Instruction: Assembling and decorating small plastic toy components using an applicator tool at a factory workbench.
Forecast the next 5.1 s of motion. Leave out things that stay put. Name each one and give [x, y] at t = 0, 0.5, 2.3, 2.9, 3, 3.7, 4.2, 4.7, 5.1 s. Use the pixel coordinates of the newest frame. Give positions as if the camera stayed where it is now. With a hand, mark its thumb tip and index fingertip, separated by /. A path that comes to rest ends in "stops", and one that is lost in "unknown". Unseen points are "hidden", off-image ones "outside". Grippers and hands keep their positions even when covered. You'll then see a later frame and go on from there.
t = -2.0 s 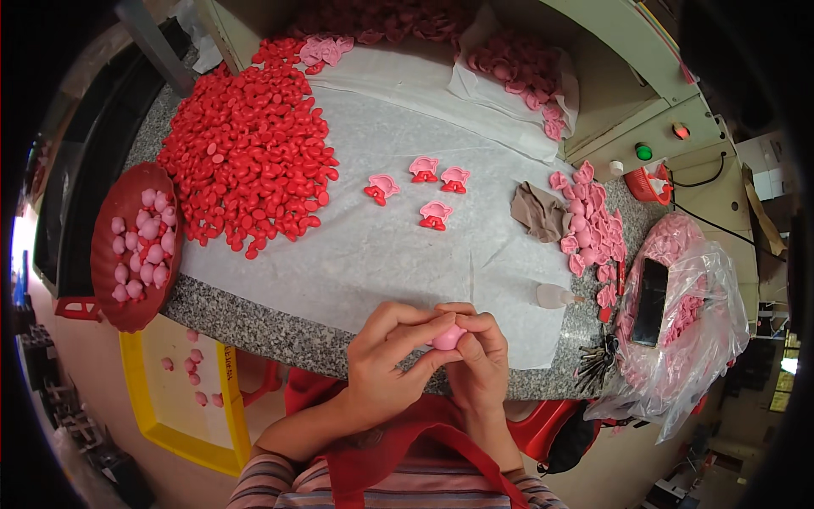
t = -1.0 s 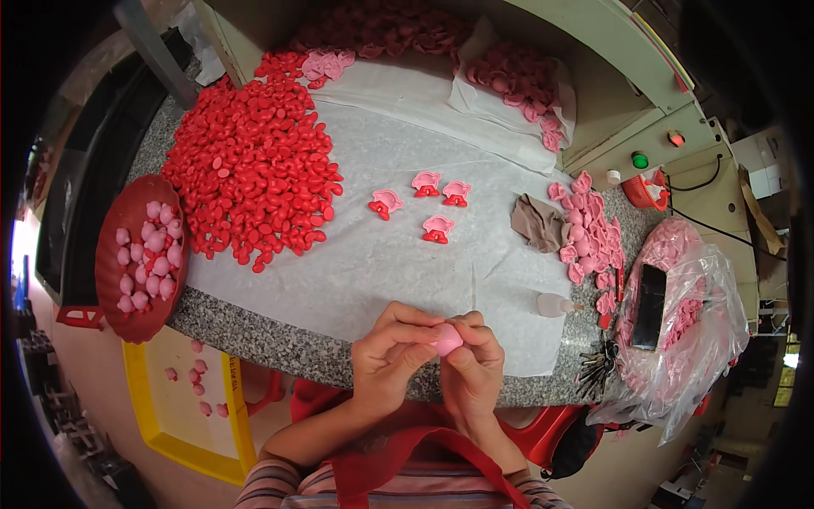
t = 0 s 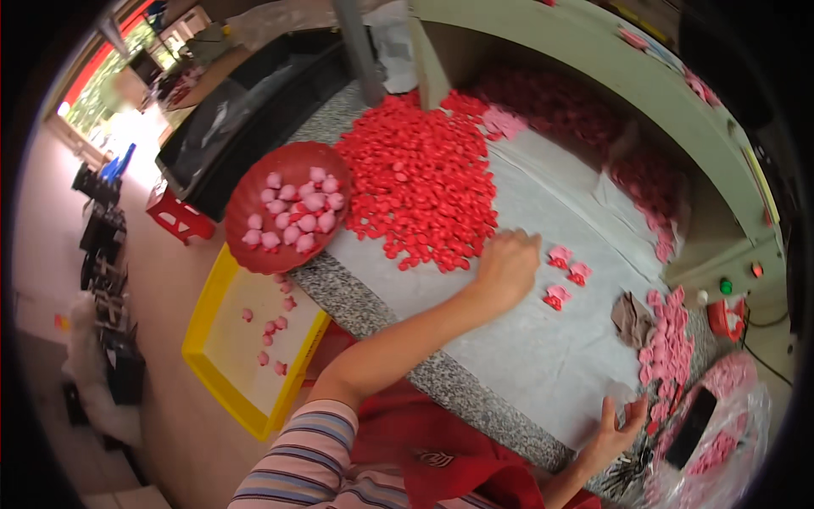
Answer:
pink toy half with red feet: [532, 303] [538, 352] [529, 382] [532, 384] [533, 384] [533, 386] [526, 384] stops
translucent glue bottle: [619, 394] [621, 398] [560, 442] [562, 444] [562, 443] [563, 445] [574, 439] stops
left hand: [530, 260]/[532, 246] [533, 342]/[541, 335] [501, 396]/[525, 364] [506, 395]/[526, 364] [508, 395]/[527, 364] [508, 398]/[527, 365] [502, 395]/[521, 364] [500, 396]/[518, 361] [499, 388]/[516, 352]
right hand: [611, 402]/[644, 393] [612, 398]/[625, 392] [530, 448]/[556, 432] [533, 448]/[556, 432] [533, 448]/[557, 432] [533, 449]/[555, 434] [543, 441]/[570, 427] [546, 443]/[567, 430] [555, 443]/[574, 430]

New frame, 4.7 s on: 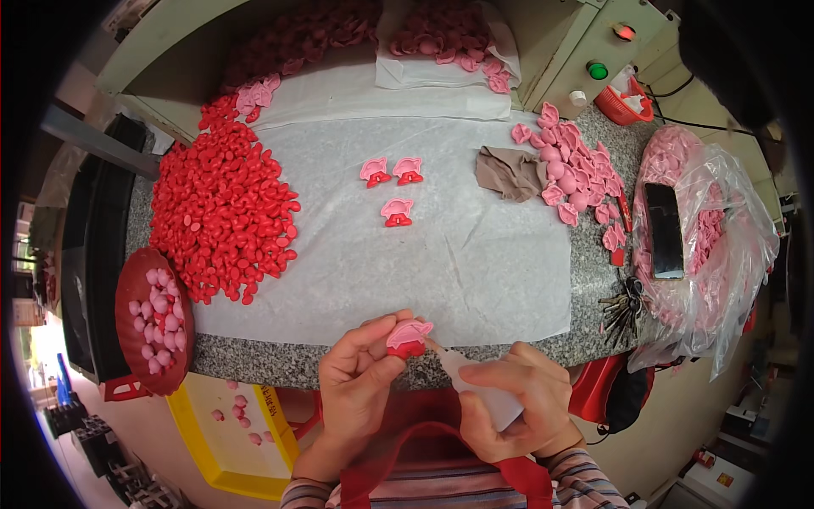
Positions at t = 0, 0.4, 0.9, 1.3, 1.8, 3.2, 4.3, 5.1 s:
translucent glue bottle: [485, 388] [493, 384] [492, 386] [499, 386] [492, 388] [476, 408] [474, 410] [468, 408]
right hand: [471, 390]/[478, 370] [484, 383]/[492, 361] [477, 386]/[489, 364] [484, 388]/[496, 365] [478, 389]/[491, 367] [461, 409]/[471, 386] [458, 411]/[462, 385] [454, 409]/[458, 382]

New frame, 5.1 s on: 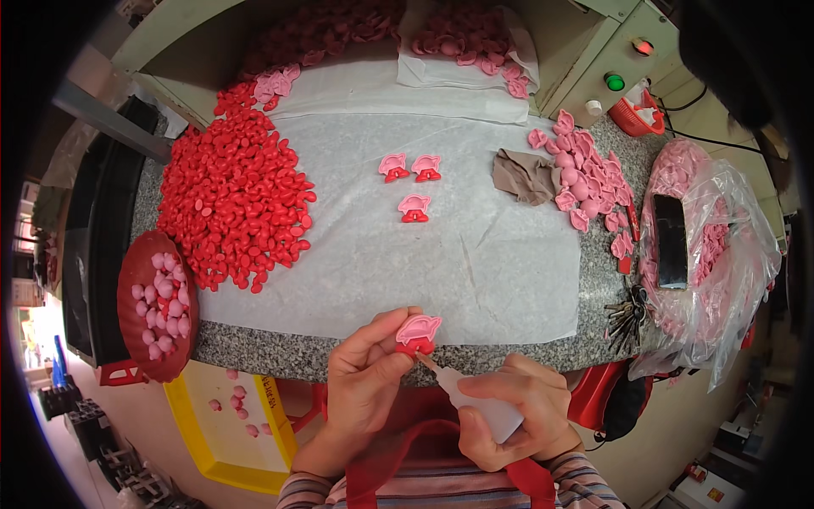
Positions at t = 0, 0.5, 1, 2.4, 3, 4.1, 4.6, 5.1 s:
pink toy half with red feet: [417, 333] [411, 325] [422, 328] [443, 339] [444, 343] [444, 358] [445, 363] [425, 353]
translucent glue bottle: [482, 403] [505, 386] [583, 233] [501, 374] [500, 380] [482, 414] [481, 420] [502, 388]
pink domed toy shell: hidden hidden hidden [455, 338] [454, 342] [451, 360] [450, 364] [426, 352]
left hand: [405, 360]/[400, 308] [395, 347]/[390, 298] [399, 341]/[407, 299] [435, 361]/[435, 317] [437, 364]/[442, 325] [437, 374]/[437, 363] [432, 380]/[435, 369] [400, 360]/[400, 337]
right hand: [467, 404]/[474, 377] [486, 389]/[501, 352] [576, 229]/[590, 219] [454, 358]/[463, 327] [450, 359]/[466, 333] [445, 376]/[458, 364] [443, 379]/[455, 370] [449, 366]/[460, 348]

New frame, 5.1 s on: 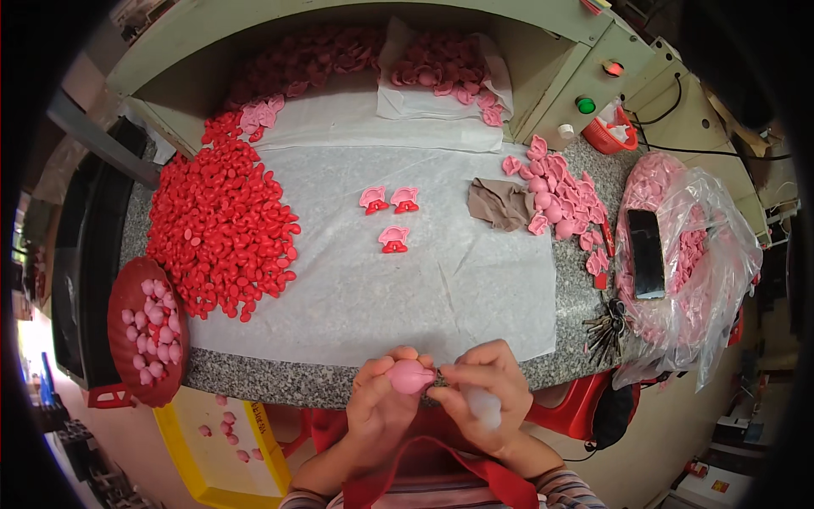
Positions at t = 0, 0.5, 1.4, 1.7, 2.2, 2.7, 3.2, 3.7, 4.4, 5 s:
pink toy half with red feet: [408, 377] [410, 380] [408, 372] [416, 367] [433, 370] [430, 377] [424, 364] [404, 357] [407, 355] [429, 365]
translucent glue bottle: [483, 406] [485, 394] [476, 365] [481, 364] [495, 358] [494, 368] [490, 360] [460, 353] [457, 379] [477, 347]
pink domed toy shell: [410, 375] [411, 380] [408, 370] [416, 365] [433, 369] [431, 376] [425, 363] [403, 356] [400, 358] [422, 362]
left hand: [385, 384]/[384, 362] [385, 385]/[385, 365] [415, 392]/[406, 347] [422, 385]/[408, 348] [422, 382]/[416, 371] [424, 390]/[415, 381] [416, 378]/[405, 367] [414, 375]/[408, 329] [387, 364]/[408, 328] [400, 358]/[436, 342]
right hand: [432, 388]/[440, 371] [435, 386]/[437, 373] [439, 368]/[437, 360] [438, 372]/[435, 362] [450, 370]/[447, 356] [445, 376]/[448, 364] [440, 366]/[442, 355] [422, 362]/[420, 347] [413, 376]/[425, 346] [446, 362]/[429, 333]

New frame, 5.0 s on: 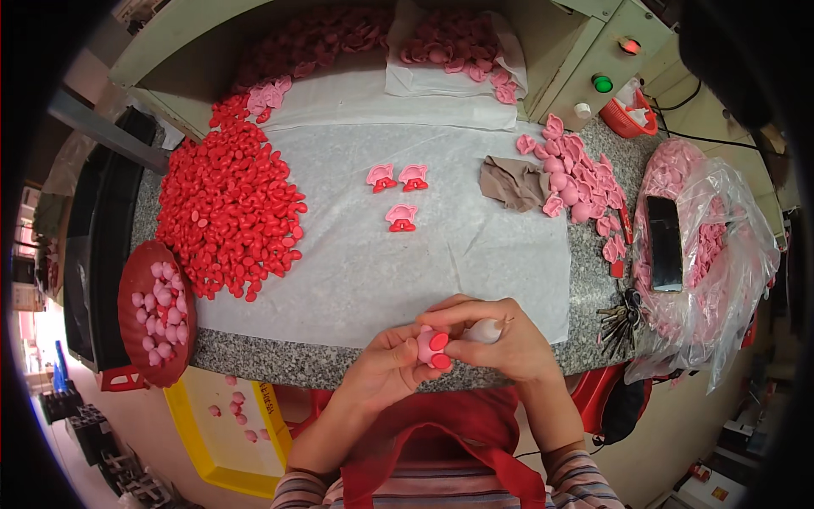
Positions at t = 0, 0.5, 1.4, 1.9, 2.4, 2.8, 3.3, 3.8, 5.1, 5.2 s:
pink toy half with red feet: [434, 349] [433, 349] [412, 348] [403, 334] [402, 335] [402, 334] [401, 329] [396, 329] [407, 347] [408, 346]
translucent glue bottle: [483, 332] [479, 329] [464, 379] [453, 384] [452, 383] [451, 381] [451, 380] [444, 382] [453, 383] [453, 382]
pink domed toy shell: [426, 345] [425, 344] [404, 351] [397, 340] [394, 342] [394, 340] [395, 336] [390, 335] [399, 347] [400, 346]
left hand: [403, 340]/[443, 325] [411, 338]/[448, 326] [390, 363]/[416, 330] [374, 340]/[406, 321] [374, 345]/[400, 320] [377, 347]/[397, 319] [374, 337]/[400, 317] [366, 333]/[397, 308] [376, 355]/[409, 327] [379, 356]/[410, 328]
right hand: [452, 346]/[434, 316] [445, 355]/[427, 326] [413, 369]/[437, 344] [412, 360]/[436, 349] [419, 356]/[431, 350] [420, 354]/[431, 349] [419, 353]/[432, 345] [406, 353]/[423, 345] [403, 364]/[428, 346] [405, 362]/[430, 344]

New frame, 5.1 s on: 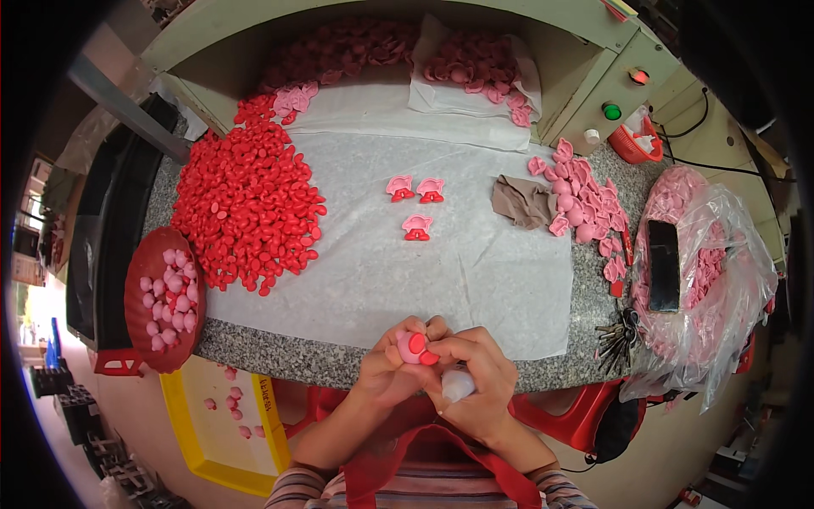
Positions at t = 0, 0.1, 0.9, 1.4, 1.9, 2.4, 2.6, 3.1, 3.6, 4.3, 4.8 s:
pink toy half with red feet: [416, 347] [417, 347] [431, 345] [426, 344] [433, 345] [443, 347] [437, 350] [411, 329] [403, 339] [160, 315] hidden
translucent glue bottle: [458, 384] [458, 383] [484, 372] [482, 368] [487, 341] [486, 353] [488, 359] [462, 332] [466, 340] [437, 238] [477, 320]
pink domed toy shell: [408, 347] [410, 347] [426, 345] [424, 341] [437, 344] [444, 345] [438, 349] [416, 325] [409, 333] [160, 315] hidden
pink toy half with red feet: [416, 228] [416, 228] [416, 228] [416, 228] [416, 228] [416, 228] [416, 228] [416, 228] [416, 228] [417, 229] [438, 297]
left hand: [386, 354]/[419, 330] [389, 355]/[419, 330] [430, 363]/[433, 322] [430, 357]/[422, 321] [444, 369]/[427, 324] [434, 362]/[432, 337] [423, 357]/[422, 340] [418, 342]/[401, 309] [410, 345]/[399, 319] [165, 293]/[150, 286] [408, 301]/[425, 275]
right hand: [411, 364]/[436, 347] [413, 363]/[438, 345] [434, 362]/[456, 339] [434, 366]/[446, 336] [459, 342]/[454, 326] [448, 368]/[451, 330] [433, 373]/[445, 337] [432, 334]/[421, 312] [414, 345]/[417, 330] [418, 245]/[430, 215] [450, 321]/[465, 273]

